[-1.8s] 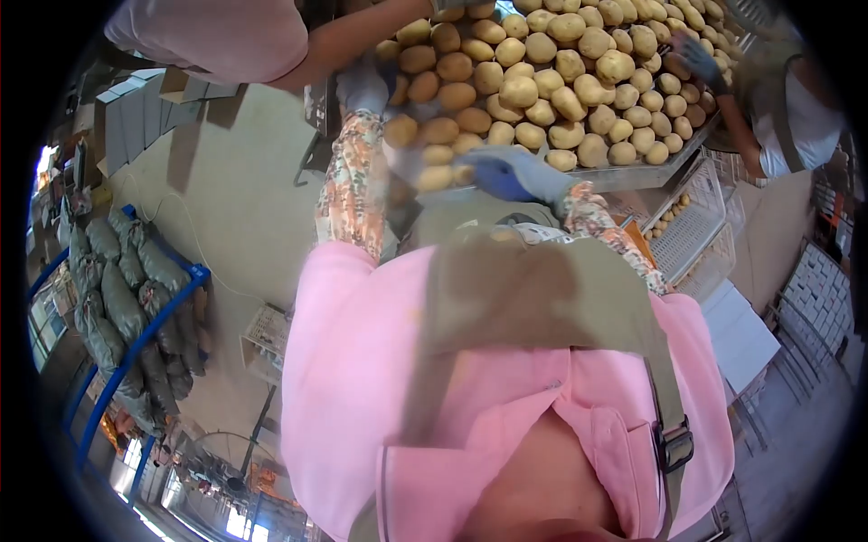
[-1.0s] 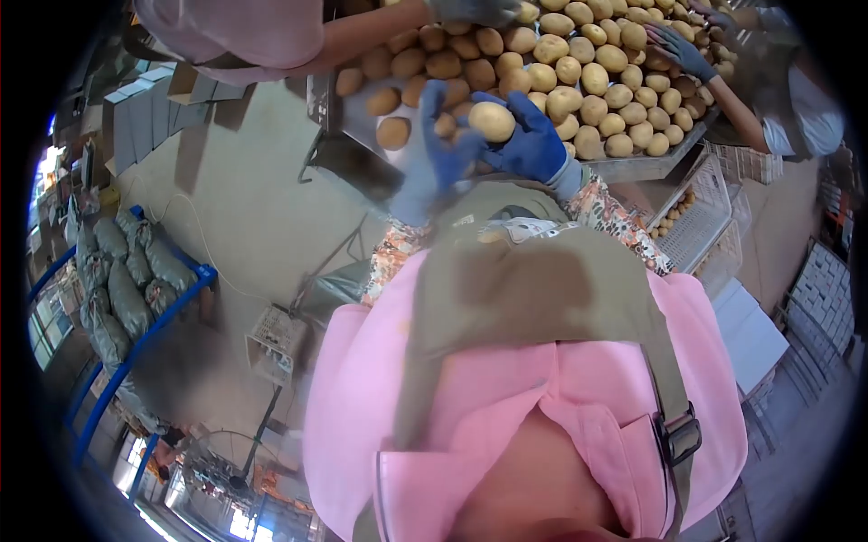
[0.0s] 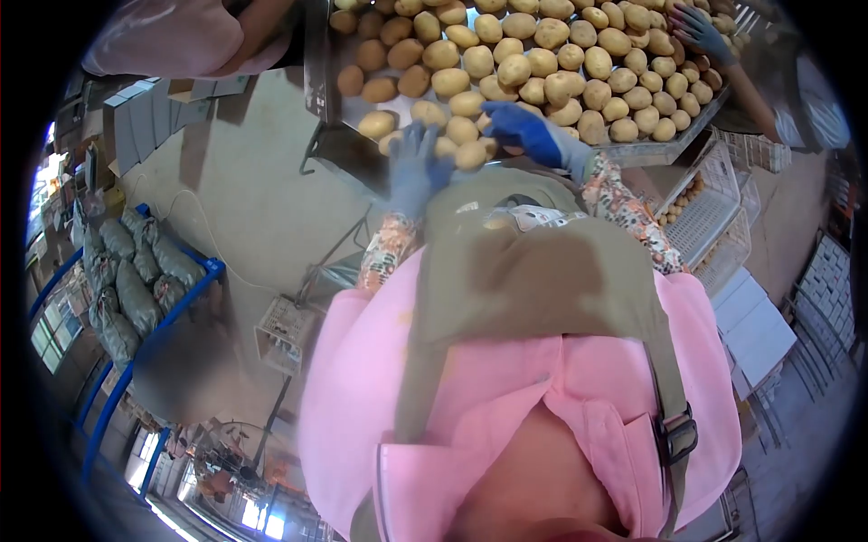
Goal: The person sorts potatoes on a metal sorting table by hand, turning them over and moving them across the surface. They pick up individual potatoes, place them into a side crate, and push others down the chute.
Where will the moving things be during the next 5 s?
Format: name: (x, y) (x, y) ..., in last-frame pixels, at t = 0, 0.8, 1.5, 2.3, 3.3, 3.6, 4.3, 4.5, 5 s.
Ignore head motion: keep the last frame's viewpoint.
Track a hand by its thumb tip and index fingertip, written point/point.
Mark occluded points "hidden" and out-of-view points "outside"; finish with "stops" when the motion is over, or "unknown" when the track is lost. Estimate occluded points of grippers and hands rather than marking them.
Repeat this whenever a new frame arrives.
round yellow potato: hidden (562, 88) (483, 124) (588, 169) hidden hidden hidden hidden hidden
tan oval potato: hidden hidden hidden hidden hidden hidden (624, 119) (652, 231) hidden
yellow oval potato: (377, 125) (377, 125) (377, 125) (395, 147) hidden hidden hidden hidden hidden
left hand: (447, 155)/(431, 125) (446, 143)/(424, 138) (452, 104)/(479, 118) (446, 100)/(433, 72) (425, 114)/(409, 100) (451, 149)/(437, 143) (471, 112)/(449, 97) (516, 102)/(494, 61) (460, 137)/(438, 113)
right hand: (501, 127)/(490, 111) (568, 110)/(564, 98) (489, 146)/(475, 103) (584, 168)/(581, 153) (551, 94)/(547, 75) (490, 9)/outside (620, 126)/(617, 106) (661, 227)/(648, 220) (543, 123)/(532, 105)

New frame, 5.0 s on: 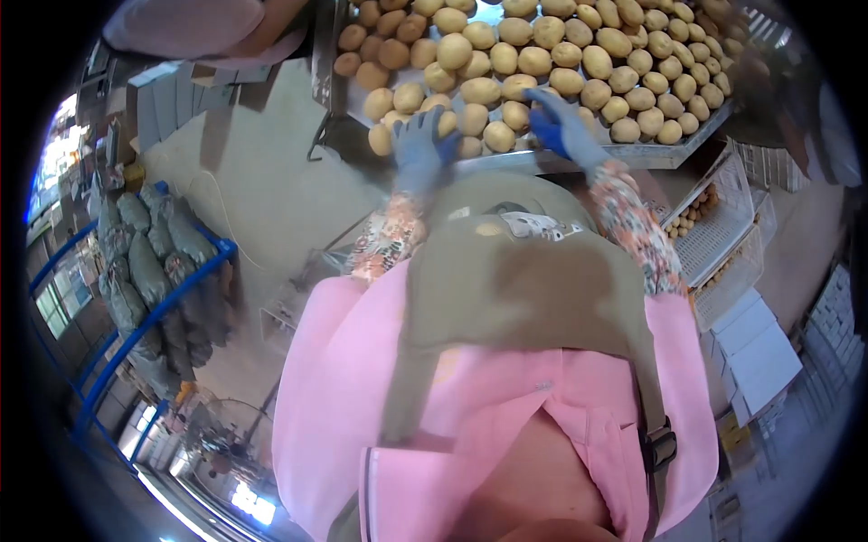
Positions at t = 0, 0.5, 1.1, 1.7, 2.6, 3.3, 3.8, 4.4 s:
left hand: (457, 130)/(437, 106) (385, 149)/(383, 137) (375, 130)/(373, 125) (382, 154)/(364, 146) (436, 72)/(412, 45) (437, 130)/(427, 109) (396, 162)/(371, 144) (421, 158)/(397, 141)
right hand: (540, 119)/(530, 101) (485, 144)/(468, 139) (521, 126)/(510, 113) (513, 125)/(506, 108) (447, 148)/(434, 138) (505, 145)/(504, 134) (558, 136)/(546, 117) (561, 130)/(551, 97)

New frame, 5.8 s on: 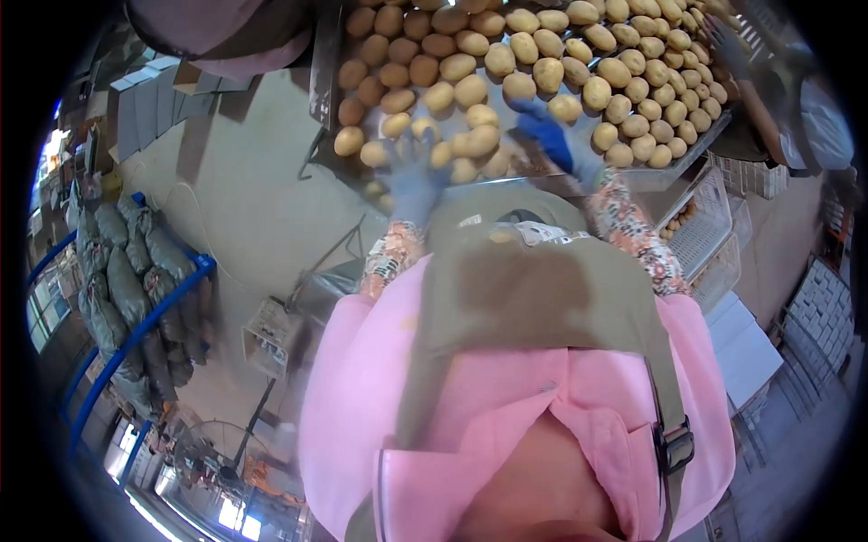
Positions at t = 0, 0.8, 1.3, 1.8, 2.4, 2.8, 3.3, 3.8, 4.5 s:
left hand: (450, 167)/(427, 133) (420, 168)/(410, 150) (401, 134)/(372, 116) (444, 148)/(434, 120) (410, 136)/(394, 127) (395, 125)/(450, 126) (462, 158)/(470, 140) (508, 108)/(508, 82) (714, 109)/(718, 93)
right hand: (518, 128)/(513, 110) (538, 156)/(529, 145) (445, 135)/(426, 117) (536, 143)/(525, 133) (489, 168)/(494, 145) (463, 149)/(442, 126) (534, 131)/(529, 109) (551, 63)/(546, 46) (509, 30)/(513, 8)

